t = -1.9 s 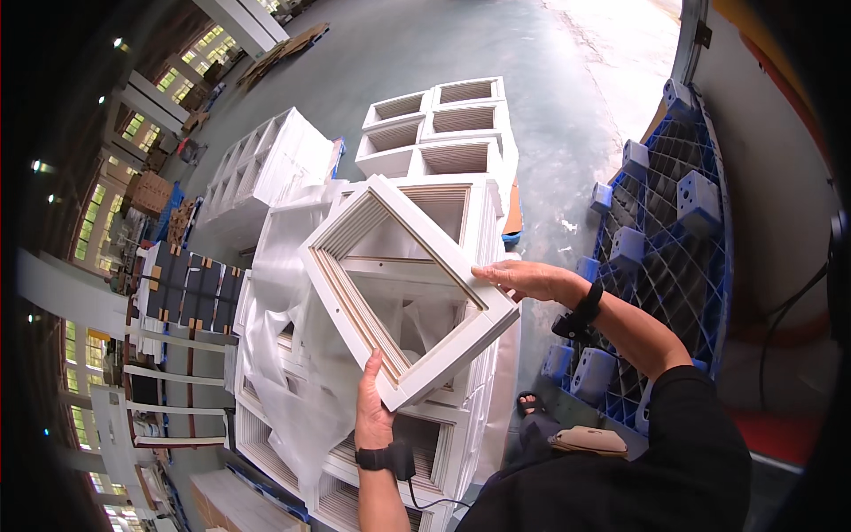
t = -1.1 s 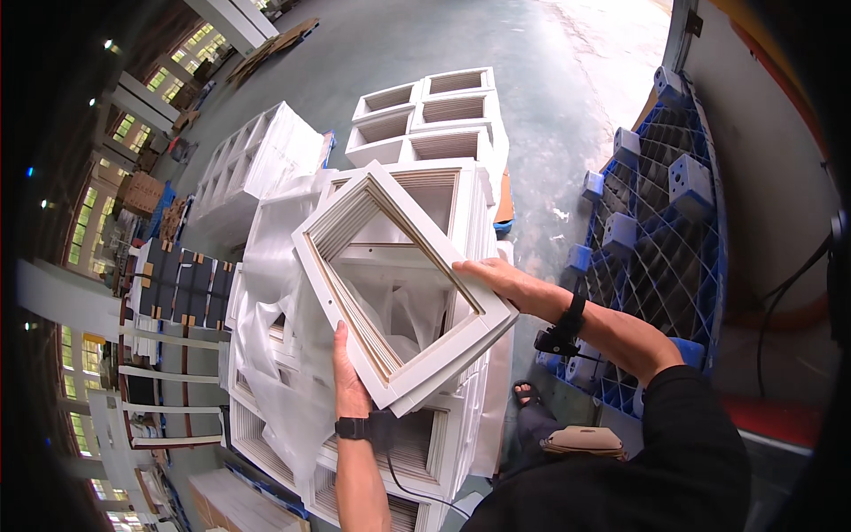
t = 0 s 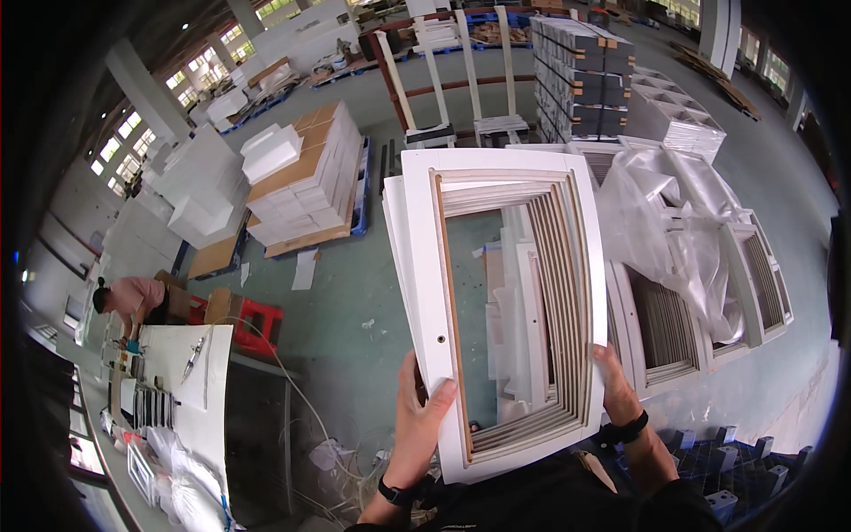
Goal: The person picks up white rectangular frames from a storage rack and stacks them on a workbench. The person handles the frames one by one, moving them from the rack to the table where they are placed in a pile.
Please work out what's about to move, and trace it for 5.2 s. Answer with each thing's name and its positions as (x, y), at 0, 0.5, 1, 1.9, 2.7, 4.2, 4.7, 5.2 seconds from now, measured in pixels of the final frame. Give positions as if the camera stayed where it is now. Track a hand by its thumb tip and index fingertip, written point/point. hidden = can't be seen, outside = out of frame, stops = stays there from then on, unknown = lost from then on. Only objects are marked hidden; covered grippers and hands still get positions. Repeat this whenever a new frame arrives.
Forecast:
stack of white rectangular frames: (503, 306) (363, 332) (316, 336) (282, 266) (219, 285) (184, 358) (187, 416) (191, 426)
left hand: (453, 380)/(429, 351) (317, 392)/(319, 377) (276, 397)/(302, 397) (255, 321)/(277, 323) (208, 326)/(224, 326) (187, 385)/(196, 383) (189, 441)/(200, 436) (195, 452)/(206, 448)
right hand: (598, 346)/(571, 345) (456, 340)/(447, 342) (376, 337)/(394, 322) (304, 249)/(331, 238) (234, 254)/(247, 256) (182, 321)/(191, 329) (183, 386)/(192, 391) (189, 399)/(197, 402)

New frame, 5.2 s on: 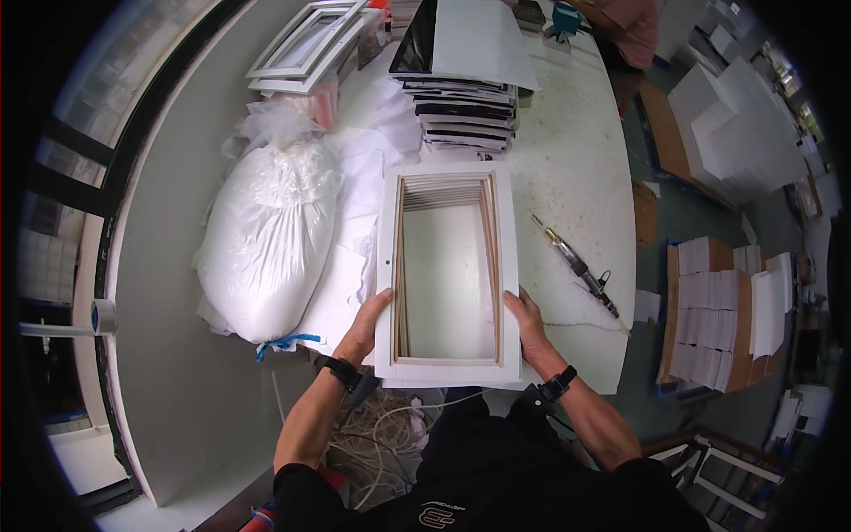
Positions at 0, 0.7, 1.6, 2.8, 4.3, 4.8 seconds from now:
stack of white rectangular frames: (447, 270) (439, 264) (429, 263) (424, 259) stops
left hand: (388, 291)/(405, 295) (377, 282)/(393, 288) (367, 278)/(385, 286) (368, 275)/(375, 275) (378, 262)/(374, 256) (379, 267)/(374, 259)
right hand: (508, 294)/(500, 284) (490, 288)/(488, 281) (474, 283)/(488, 288) (459, 301)/(474, 291) (461, 288)/(484, 275) (461, 291)/(482, 280)

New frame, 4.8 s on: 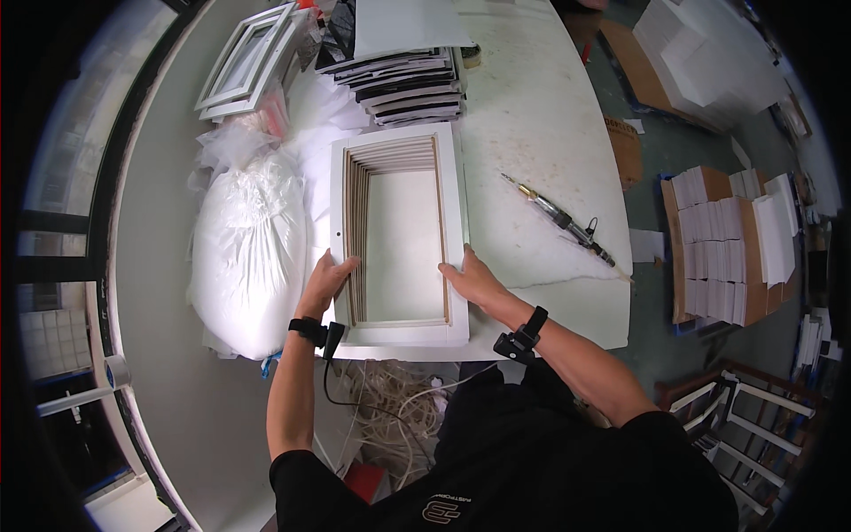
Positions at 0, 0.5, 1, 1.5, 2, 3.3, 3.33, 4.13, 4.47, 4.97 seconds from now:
left hand: (356, 258)/(352, 252) (334, 293)/(318, 281) (516, 448)/(514, 445) (545, 465)/(550, 462) (575, 479)/(576, 476) outside outside outside outside outside
right hand: (441, 265)/(464, 250) (498, 313)/(491, 299) (547, 398)/(538, 395) (524, 473)/(515, 463) (538, 529)/(530, 520) outside outside outside outside outside

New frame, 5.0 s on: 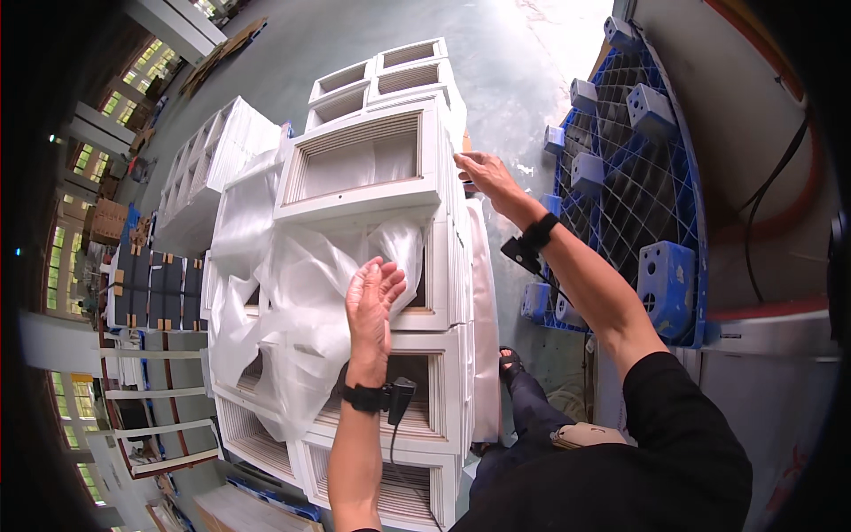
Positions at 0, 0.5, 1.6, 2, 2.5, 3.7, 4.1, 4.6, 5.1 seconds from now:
stack of white rectangular frames: (362, 162) (362, 164) (374, 163) (384, 160) (391, 162) (256, 406) (279, 488) (286, 497) (313, 506)
small white foam sheet: (370, 164) (370, 164) (368, 159) (382, 157) (382, 160) (213, 286) (195, 406) (237, 443) (263, 449)
single white rectangular frame: hidden hidden hidden hidden hidden (217, 346) (239, 459) (276, 478) (302, 456)
left hand: (373, 268)/(381, 261) (393, 205)/(403, 213) (395, 208)/(408, 209) (397, 231)/(391, 240) (384, 205)/(402, 225) (290, 441)/(298, 419) (312, 513)/(315, 493) (316, 519)/(318, 504) outside
right hand: (456, 154)/(457, 160) (420, 104)/(436, 113) (452, 125)/(459, 133) (460, 109)/(460, 118) (468, 122)/(464, 129) (434, 481)/(388, 356) (340, 507)/(335, 478) (339, 489)/(334, 469) (308, 420)/(310, 407)

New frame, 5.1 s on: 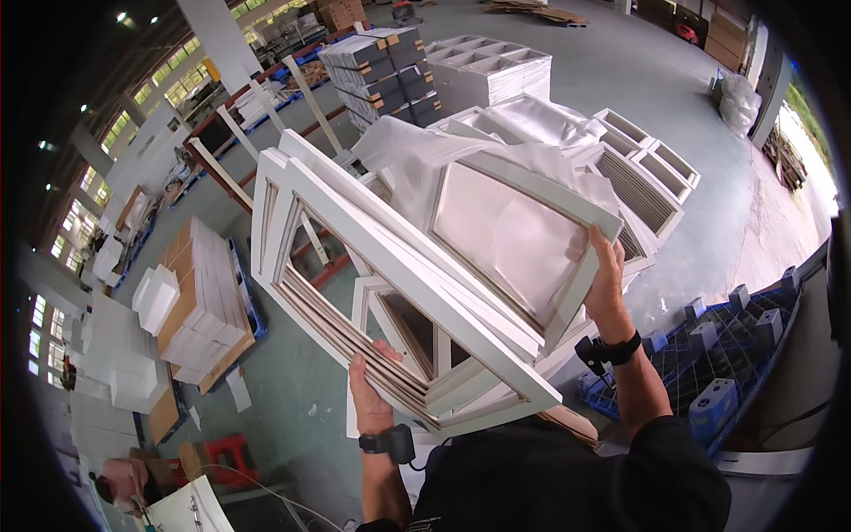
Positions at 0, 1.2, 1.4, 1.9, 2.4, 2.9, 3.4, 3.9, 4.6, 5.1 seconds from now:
stack of white rectangular frames: (392, 299) (342, 359) (346, 364) (346, 360) (314, 393) (273, 458) (271, 440) (231, 445) (214, 517) (215, 527)
small white foam sheet: (485, 213) (442, 303) stops
single white rectangular frame: (519, 246) (495, 278) (505, 270) (453, 263) (318, 356) (276, 413) (271, 395) hidden hidden hidden
left hand: (355, 353)/(377, 343) (321, 408)/(341, 401) (326, 405)/(345, 401) (328, 405)/(351, 396) (299, 441)/(314, 422) (283, 501)/(288, 477) (263, 490)/(273, 467) (248, 486)/(256, 468) outside/(255, 530) outside
right hand: (597, 227)/(584, 228) (568, 280)/(582, 292) (585, 260)/(586, 269) (590, 260)/(568, 259) (442, 366)/(421, 371) (351, 411)/(333, 403) (417, 376)/(398, 304) (402, 399)/(432, 393) (247, 485)/(244, 458) (230, 482)/(242, 477)

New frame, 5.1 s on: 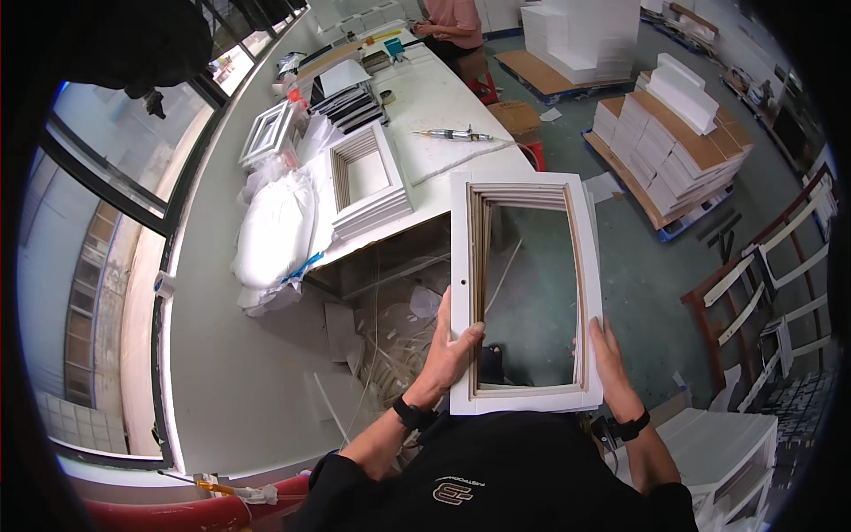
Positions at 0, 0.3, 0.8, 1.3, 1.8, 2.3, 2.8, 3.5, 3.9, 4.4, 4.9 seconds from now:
stack of white rectangular frames: (525, 293) (486, 253) (377, 166) (347, 163) (345, 166) (397, 147) hidden hidden hidden hidden hidden
single white rectangular frame: (648, 525) (648, 525) (648, 525) (648, 525) (648, 525) (648, 525) (648, 525) (655, 514) (657, 524) (670, 527) outside
left hand: (482, 325)/(453, 287) (447, 287)/(425, 262) (355, 201)/(348, 198) (329, 185)/(321, 187) (332, 189)/(328, 192) (439, 202)/(441, 191) (596, 363)/(608, 355) (636, 495)/(631, 488) (647, 493)/(643, 490) (666, 481)/(663, 478) (668, 490)/(664, 488)
right hand: (594, 319)/(586, 314) (567, 276)/(557, 286) (427, 172)/(440, 175) (382, 166)/(400, 166) (382, 166)/(404, 171) (515, 231)/(523, 245) (660, 496)/(674, 521) outside outside outside outside

